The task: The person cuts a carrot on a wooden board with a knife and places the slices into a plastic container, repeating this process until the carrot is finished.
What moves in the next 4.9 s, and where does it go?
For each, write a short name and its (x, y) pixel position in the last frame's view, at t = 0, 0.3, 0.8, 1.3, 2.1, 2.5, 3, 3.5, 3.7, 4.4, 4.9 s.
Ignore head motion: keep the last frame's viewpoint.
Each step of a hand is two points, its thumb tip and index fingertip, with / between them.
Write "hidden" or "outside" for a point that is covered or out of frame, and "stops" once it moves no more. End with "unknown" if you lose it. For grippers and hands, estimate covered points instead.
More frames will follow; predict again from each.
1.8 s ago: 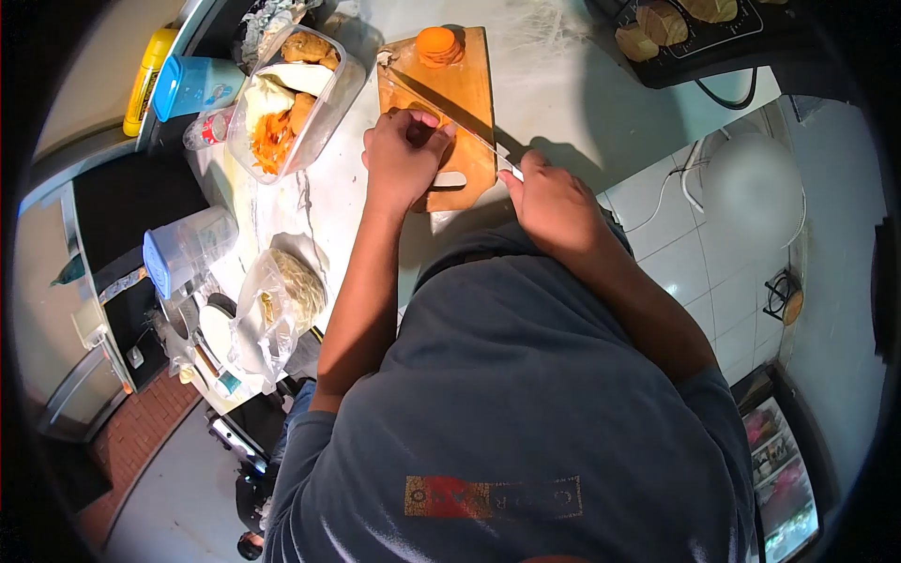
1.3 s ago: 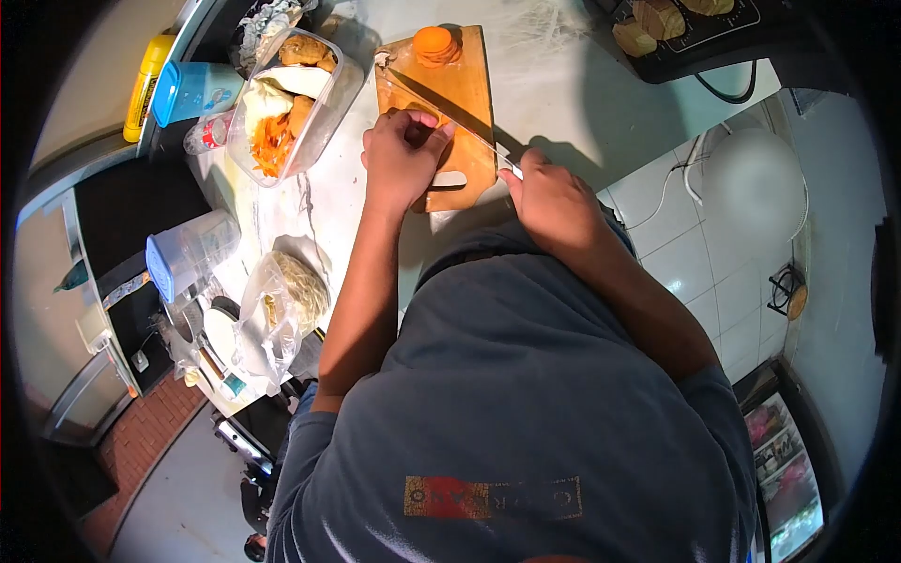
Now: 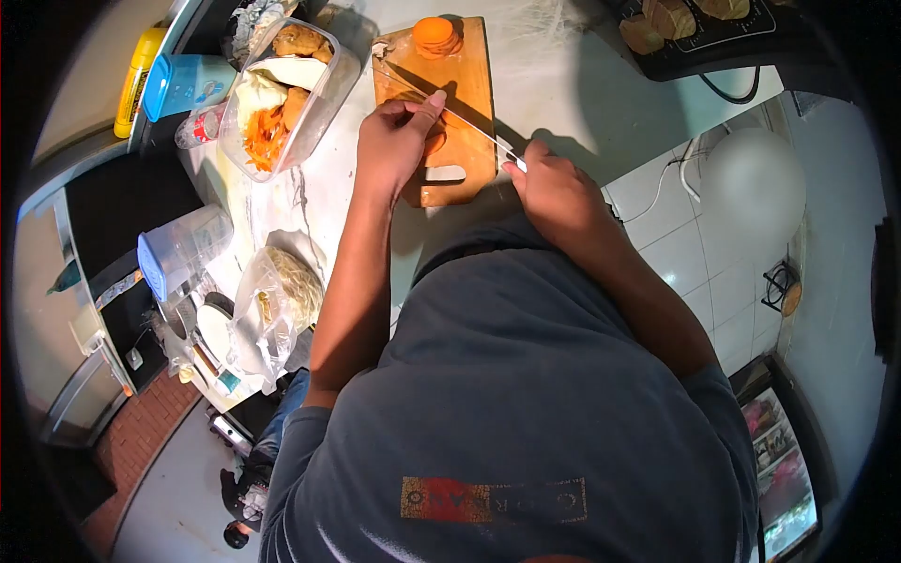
long kitchen knife: (476, 128) (476, 129) (479, 125) (478, 122) (490, 123) (492, 122) (502, 117) (487, 121) (483, 128) stops
flat carrot slice: (435, 138) (435, 138) (435, 138) (430, 123) hidden hidden hidden (443, 122) (443, 124) (443, 128) (431, 141)
left hand: (441, 95)/(435, 117) (440, 96)/(433, 117) (443, 99)/(434, 114) (448, 126)/(431, 122) (446, 124)/(430, 122) (449, 124)/(431, 122) (448, 125)/(431, 125) (452, 129)/(434, 125) (458, 130)/(435, 125) (458, 132)/(435, 123) (443, 96)/(433, 121)
right hand: (511, 169)/(536, 169) (509, 165)/(535, 165) (514, 162)/(538, 162) (514, 162)/(539, 158) (532, 162)/(558, 156) (536, 159)/(561, 152) (543, 160)/(569, 152) (523, 160)/(544, 165) (519, 160)/(539, 169) (513, 168)/(536, 176) (514, 168)/(535, 175)

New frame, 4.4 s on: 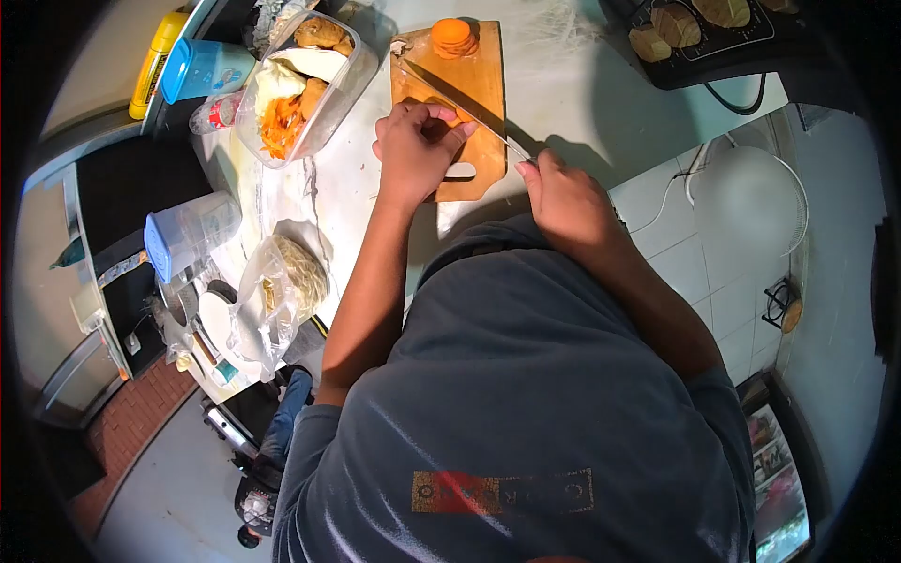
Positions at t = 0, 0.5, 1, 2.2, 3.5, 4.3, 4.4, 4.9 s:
left hand: (471, 130)/(449, 121) (458, 94)/(447, 119) (462, 91)/(447, 114) (458, 125)/(443, 122) (427, 91)/(428, 102) (440, 90)/(437, 108) (440, 88)/(438, 105) (445, 111)/(435, 116)
right hand: (523, 167)/(545, 177) (523, 167)/(543, 175) (517, 171)/(542, 176) (529, 165)/(556, 166) (516, 160)/(543, 162) (519, 157)/(544, 158) stops

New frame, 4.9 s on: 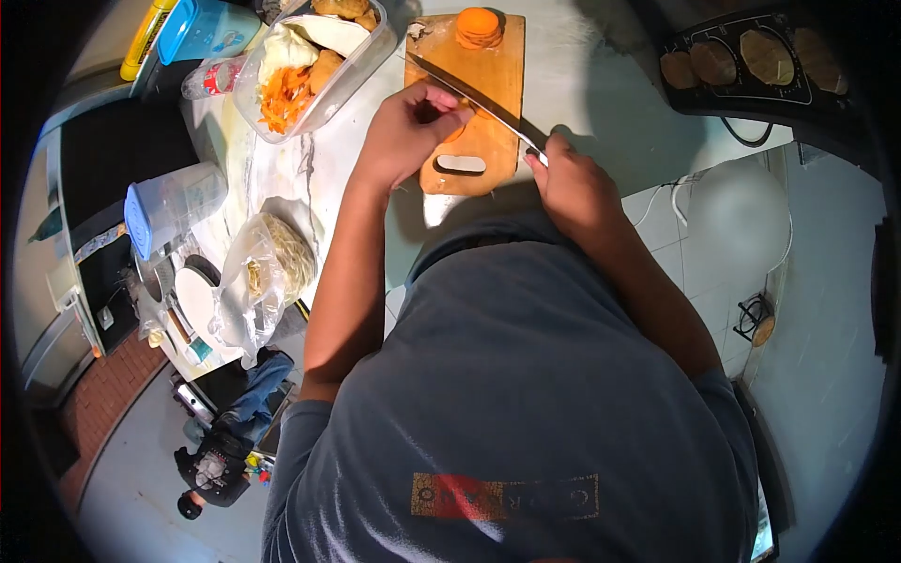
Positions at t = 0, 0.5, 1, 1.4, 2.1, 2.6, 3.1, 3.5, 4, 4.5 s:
bunch of thin carrot strips: hidden hidden (478, 109) hidden hidden hidden (492, 113) (491, 112) (502, 109) (478, 103)
left hand: (465, 103)/(452, 107) (478, 120)/(460, 116) (459, 103)/(455, 104) (453, 82)/(453, 100) (457, 87)/(453, 102) (459, 86)/(453, 102) (473, 111)/(455, 112) (474, 117)/(454, 112) (473, 114)/(452, 113) (444, 112)/(428, 102)

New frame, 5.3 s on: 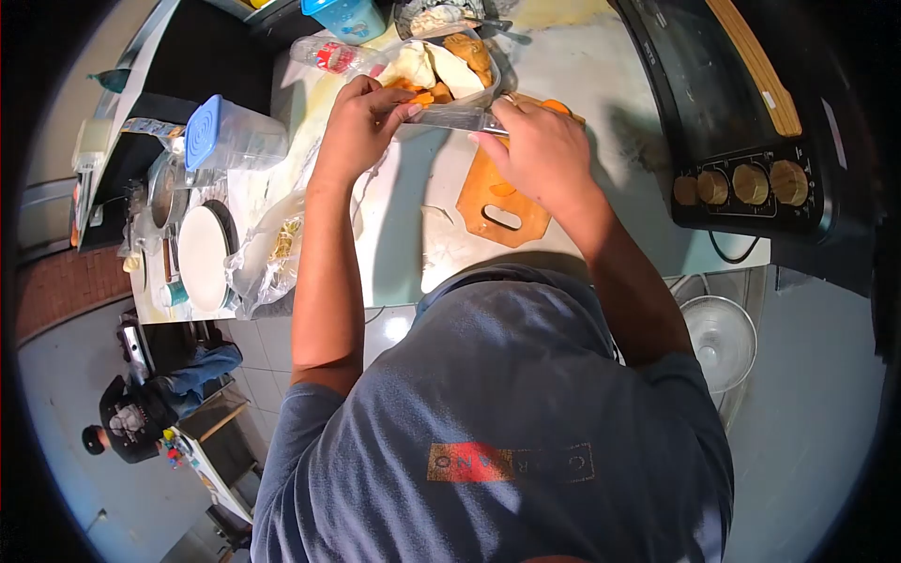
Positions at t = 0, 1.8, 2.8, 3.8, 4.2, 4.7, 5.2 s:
long kitchen knife: (476, 121) (602, 175) (589, 167) (594, 177) (593, 179) (557, 197) (553, 196)
flat carrot slice: (503, 189) (503, 189) (503, 189) (503, 189) (512, 182) (522, 176) (530, 177)
few small carrot slivers: hidden (531, 178) (382, 91) hidden hidden hidden hidden
left hand: (412, 110)/(408, 96) (525, 172)/(523, 165) (385, 96)/(379, 92) (494, 175)/(483, 161) (507, 191)/(514, 180) (515, 186)/(512, 169) (519, 181)/(514, 174)
right hand: (480, 135)/(502, 117) (616, 226)/(622, 238) (605, 219)/(611, 230) (607, 227)/(613, 238) (605, 230)/(610, 240) (583, 238)/(588, 256) (574, 238)/(580, 256)

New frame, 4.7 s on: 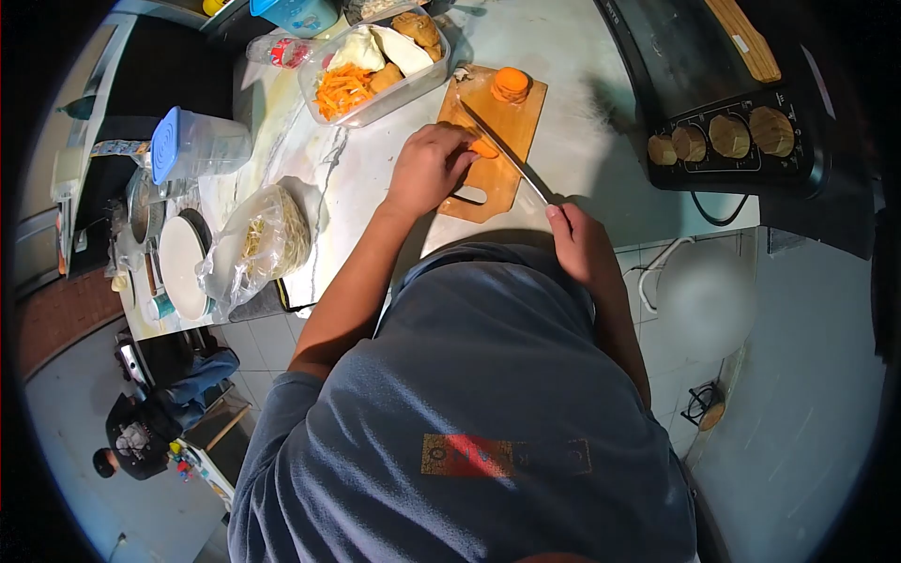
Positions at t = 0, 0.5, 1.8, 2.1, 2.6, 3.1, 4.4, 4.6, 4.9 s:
left hand: (475, 158)/(470, 141) (479, 153)/(473, 146) (490, 146)/(480, 158) (490, 147)/(479, 158) (490, 146)/(480, 159) (488, 147)/(479, 159) (497, 128)/(474, 153) (490, 137)/(474, 155) (486, 148)/(475, 154)
right hand: (552, 206)/(561, 225) (543, 207)/(553, 226) (528, 198)/(536, 215) (528, 197)/(536, 214) (527, 196)/(536, 214) (528, 194)/(537, 212) (522, 190)/(532, 209) (523, 190)/(533, 208) (527, 196)/(539, 214)

